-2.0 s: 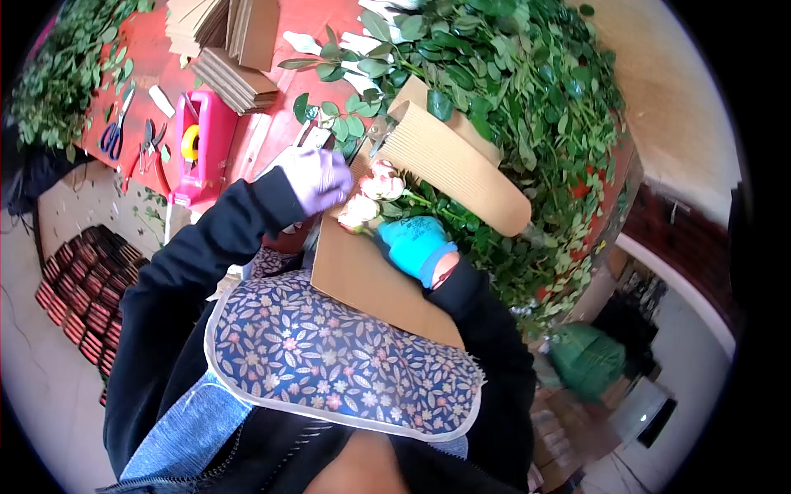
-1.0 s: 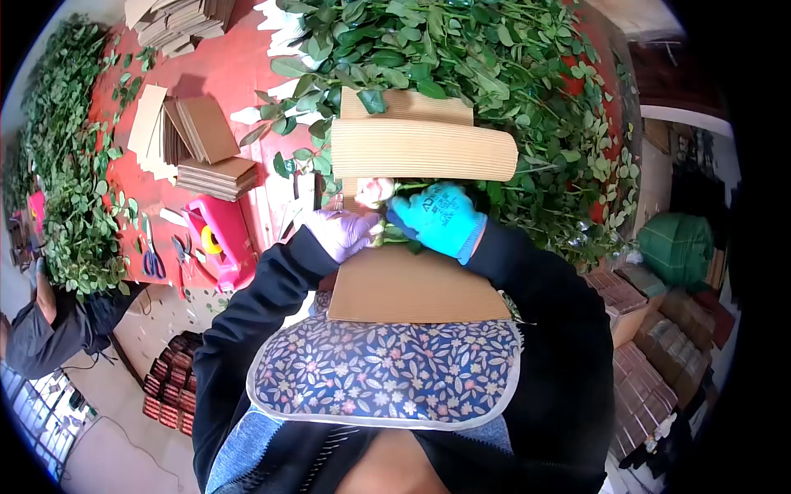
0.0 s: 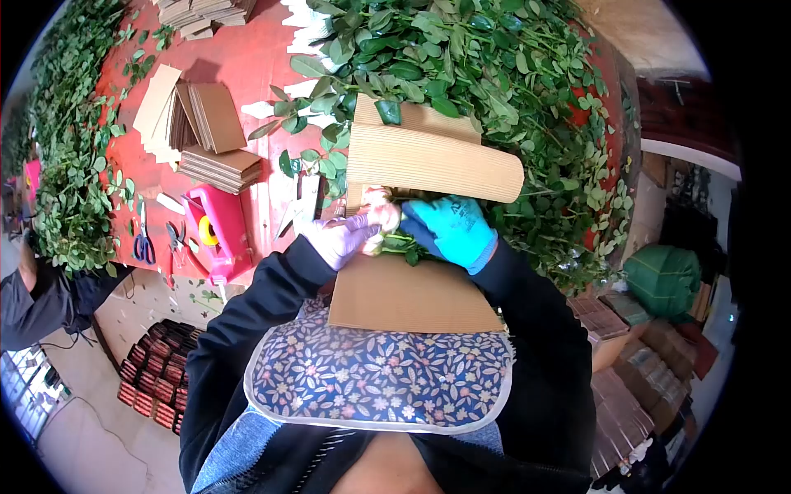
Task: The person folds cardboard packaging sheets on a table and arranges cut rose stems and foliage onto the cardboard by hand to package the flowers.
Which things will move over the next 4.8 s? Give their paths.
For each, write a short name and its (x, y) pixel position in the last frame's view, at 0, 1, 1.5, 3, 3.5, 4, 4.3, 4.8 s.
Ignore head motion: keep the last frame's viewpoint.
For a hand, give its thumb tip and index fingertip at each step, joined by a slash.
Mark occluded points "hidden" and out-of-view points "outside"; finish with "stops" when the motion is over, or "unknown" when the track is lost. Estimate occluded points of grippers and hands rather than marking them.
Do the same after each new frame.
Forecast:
left hand: (364, 239)/(374, 228) (362, 236)/(373, 225) (364, 237)/(377, 228) (364, 225)/(383, 217) (361, 226)/(374, 214) (360, 216)/(369, 206) (377, 207)/(379, 199) (379, 217)/(381, 197)
right hand: (412, 225)/(412, 210) (397, 217)/(401, 213) (404, 199)/(393, 172) (411, 256)/(406, 241) (409, 193)/(408, 169) (409, 191)/(408, 179) (405, 195)/(400, 173) (519, 139)/(514, 139)

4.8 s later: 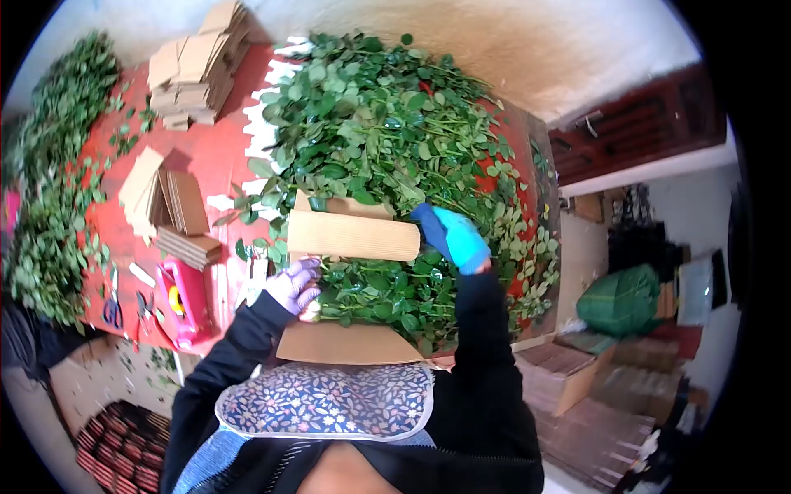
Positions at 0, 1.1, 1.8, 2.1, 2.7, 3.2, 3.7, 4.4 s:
wide cardboard liner sheet: (346, 207) (331, 287) (334, 290) (359, 270) (361, 278) stops
small cardboard divider: (188, 202) (188, 202) (175, 201) (327, 290) (317, 296) (314, 296) (322, 293) (321, 281)
left hand: (316, 291)/(317, 275) (252, 292)/(252, 280) (175, 222)/(166, 209) (314, 302)/(317, 295) (312, 314)/(298, 305) (307, 305)/(300, 274) (318, 308)/(313, 265) (318, 307)/(311, 269)
right hand: (420, 215)/(419, 216) (332, 310)/(325, 283) (331, 309)/(324, 280) (350, 312)/(346, 299) (324, 318)/(306, 281) (326, 314)/(311, 280) (327, 317)/(321, 287) (318, 191)/(316, 177)

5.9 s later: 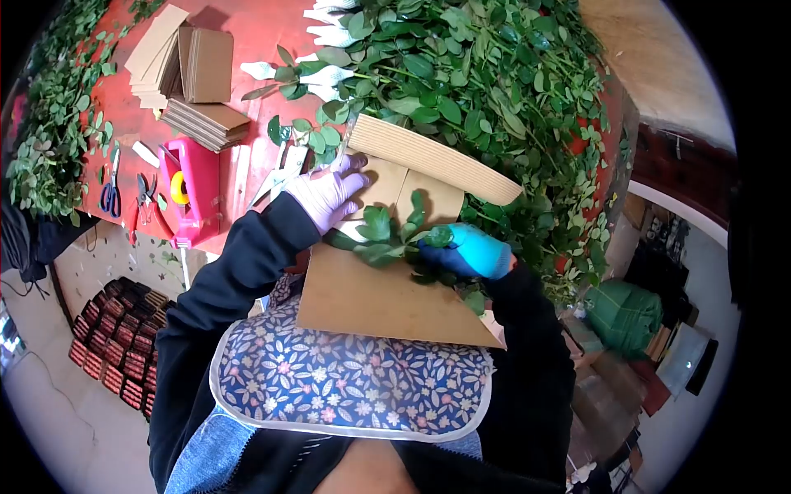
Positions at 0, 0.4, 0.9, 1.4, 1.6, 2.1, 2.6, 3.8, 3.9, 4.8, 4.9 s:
large corrugated cardboard wrap: (386, 284) (404, 270) (387, 296) (372, 276) (379, 271) stops
pink rose with leafy stem: (408, 242) (430, 242) (430, 242) (430, 242) (429, 239) (429, 247) (410, 242) (391, 240) (386, 240) stops
white mesh bud sleeve: (351, 230) (371, 236) (371, 236) (371, 236) (379, 234) (371, 243) (361, 228) hidden hidden (347, 238) (347, 238)
left hand: (352, 207)/(370, 180) (371, 223)/(374, 182) (356, 252)/(372, 181) (347, 218)/(367, 176) (354, 229)/(370, 175) (367, 238)/(370, 177) (373, 229)/(373, 176) (360, 233)/(350, 223) (360, 233)/(350, 223) (330, 211)/(334, 200) (336, 220)/(346, 202)
right hand: (425, 255)/(415, 247) (476, 239)/(478, 204) (401, 330)/(391, 271) (392, 291)/(389, 261) (443, 247)/(436, 223) (453, 262)/(441, 242) (423, 252)/(418, 243) (401, 248)/(402, 234) (390, 248)/(386, 230) (398, 255)/(388, 255) (399, 258)/(391, 256)

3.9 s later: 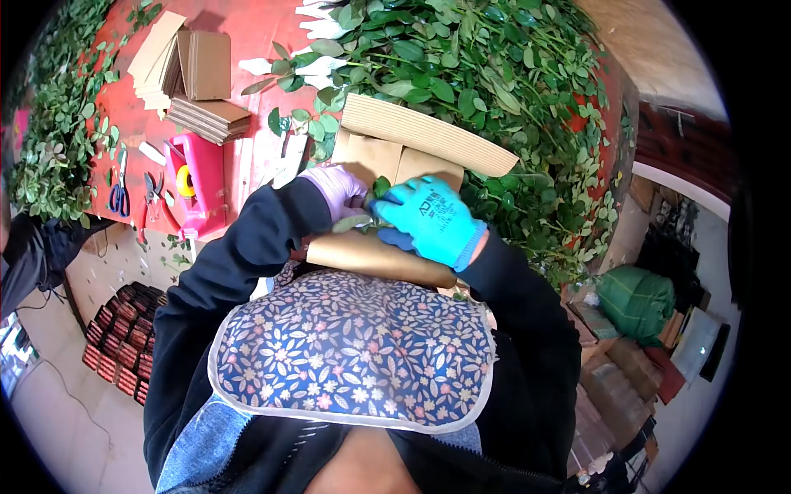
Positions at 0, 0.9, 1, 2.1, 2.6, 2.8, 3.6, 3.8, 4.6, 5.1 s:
pink rose with leafy stem: (386, 220) (385, 223) (384, 223) (380, 232) (372, 230) (383, 224) (500, 249) (682, 373) hidden hidden
white mesh bud sleeve: hidden (348, 220) (348, 220) (355, 225) (342, 207) (312, 173) (243, 174) stops
rose stem with white-netted bud: hidden hidden hidden hidden hidden hidden hidden hidden (384, 61) (391, 34)
left hand: (361, 216)/(351, 206) (329, 194)/(333, 183) (336, 203)/(345, 185) (337, 224)/(337, 217) (302, 197)/(306, 191) (273, 180)/(273, 172) (357, 203)/(381, 180) (354, 205)/(377, 181) (357, 200)/(379, 185) (364, 197)/(374, 184)
right hand: (389, 227)/(385, 210) (397, 233)/(389, 235) (399, 237)/(391, 235) (398, 244)/(384, 234) (389, 230)/(386, 223) (402, 227)/(393, 214) (535, 247)/(535, 221) (695, 378)/(705, 333) (392, 63)/(381, 50) (406, 42)/(391, 28)

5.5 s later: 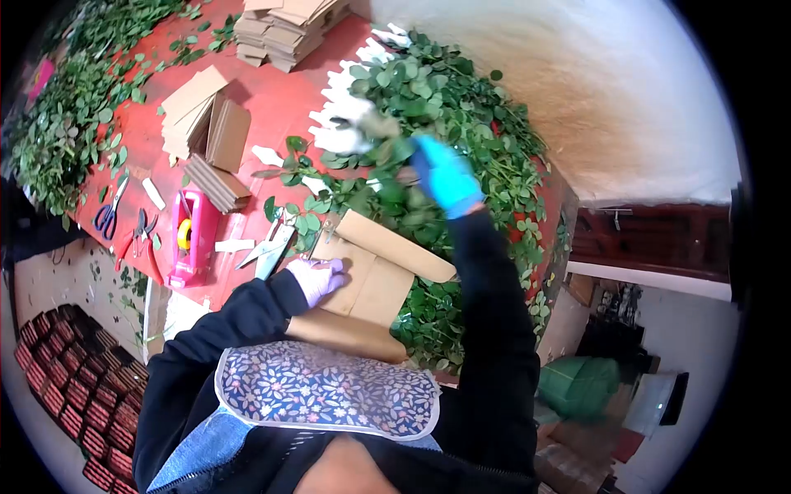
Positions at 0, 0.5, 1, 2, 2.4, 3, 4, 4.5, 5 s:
rose stem with white-netted bud: (403, 153) (370, 177) (377, 180) (643, 336) (395, 307) (390, 310) (393, 320) (387, 321) (386, 320)
rose stem with white-netted bud: (304, 170) (304, 170) (304, 170) (304, 170) (304, 170) (304, 170) (304, 170) (336, 189) (404, 115)
left hand: (328, 286)/(349, 277) (331, 287)/(349, 279) (331, 284)/(348, 279) (330, 279)/(344, 276) (334, 281)/(347, 271) (332, 294)/(348, 281) (337, 305)/(335, 297) stops
right hand: (418, 158)/(412, 139) (379, 198)/(383, 180) (393, 195)/(390, 177) (663, 350)/(674, 333) (402, 325)/(399, 306) (400, 310)/(397, 301) (425, 338)/(425, 316) (350, 196)/(351, 187) (419, 154)/(423, 130)

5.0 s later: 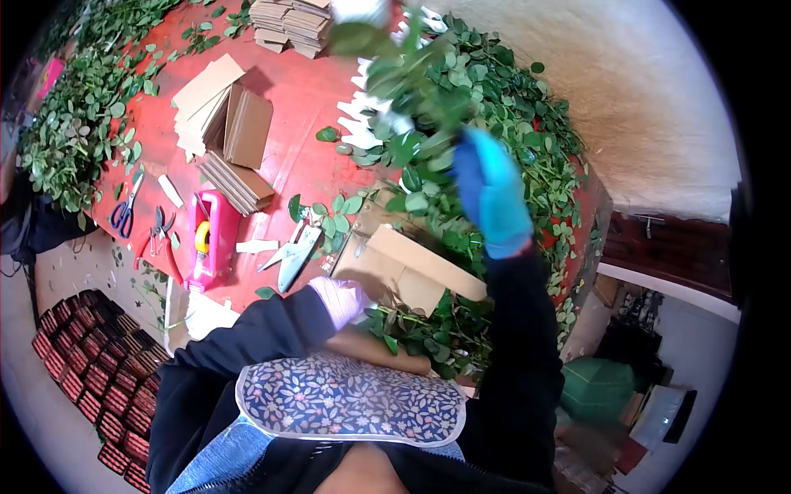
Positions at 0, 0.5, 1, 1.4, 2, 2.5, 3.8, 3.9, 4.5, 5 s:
rose stem with white-netted bud: (410, 329) (409, 329) (409, 326) (403, 330) (392, 326) (396, 335) (393, 326) (395, 330) (403, 330) (411, 331)
rose stem with white-netted bud: (439, 111) (546, 119) (448, 205) (435, 276) (416, 301) (415, 311) (405, 309) (408, 313) (419, 313) (424, 316)
rose stem with white-netted bud: (428, 163) (428, 163) (428, 163) (428, 163) (428, 163) (473, 255) (425, 291) (429, 290) (435, 297) (438, 296)
left hand: (354, 308)/(358, 303) (351, 310)/(356, 301) (350, 307)/(349, 300) (352, 304)/(361, 292) (347, 307)/(360, 287) (348, 311)/(358, 285) (345, 294)/(366, 278) (350, 300)/(366, 281) (359, 286)/(378, 269) (362, 288)/(382, 270)
right hand: (455, 156)/(460, 130) (534, 147)/(526, 126) (454, 220)/(462, 214) (475, 293)/(462, 267) (436, 318)/(430, 301) (478, 267)/(479, 256) (439, 302)/(431, 286) (446, 312)/(442, 292) (467, 151)/(475, 143) (492, 166)/(491, 147)

